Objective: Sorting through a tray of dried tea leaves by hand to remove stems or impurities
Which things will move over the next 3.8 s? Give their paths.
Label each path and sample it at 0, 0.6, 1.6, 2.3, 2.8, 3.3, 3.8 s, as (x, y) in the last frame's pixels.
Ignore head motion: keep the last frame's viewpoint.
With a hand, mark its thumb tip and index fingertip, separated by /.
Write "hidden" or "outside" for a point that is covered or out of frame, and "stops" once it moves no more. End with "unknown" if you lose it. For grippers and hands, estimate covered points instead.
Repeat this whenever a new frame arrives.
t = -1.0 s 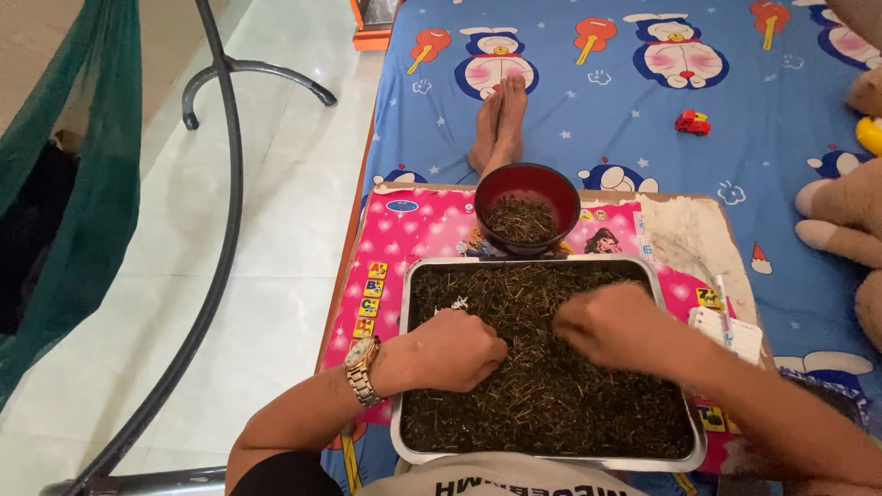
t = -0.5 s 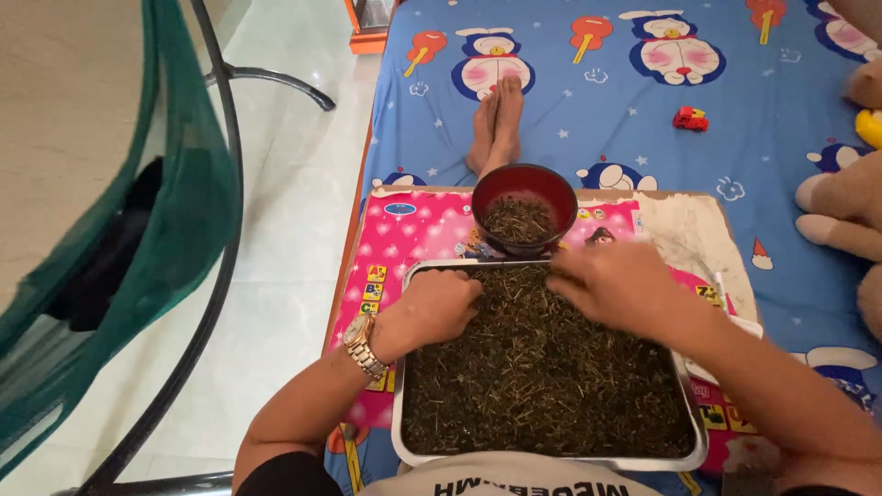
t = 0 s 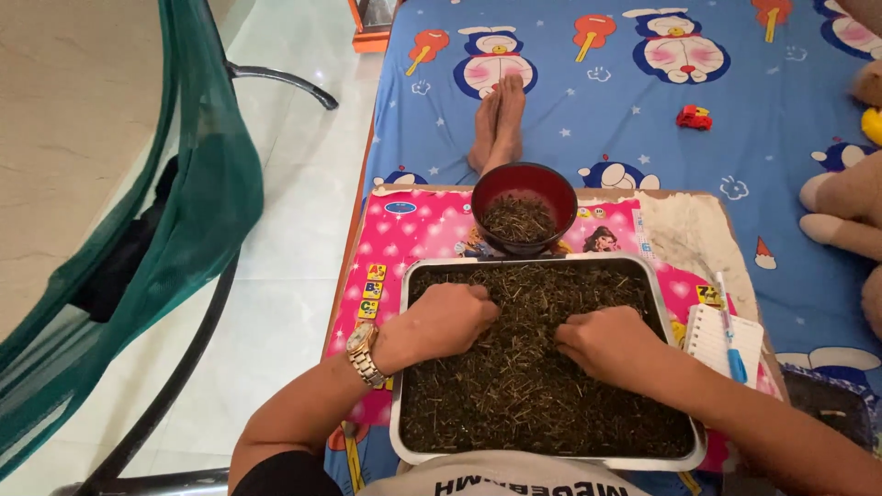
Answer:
left hand: (484, 323)/(489, 320) (527, 200)/(530, 194) (489, 328)/(494, 320) (502, 325)/(497, 319) (521, 209)/(522, 197) (476, 335)/(475, 317) (501, 296)/(496, 298)
right hand: (562, 346)/(561, 342) (547, 350)/(552, 335) (562, 322)/(561, 316) (570, 353)/(576, 346) (547, 223)/(543, 213) (578, 362)/(580, 337) (567, 345)/(568, 324)

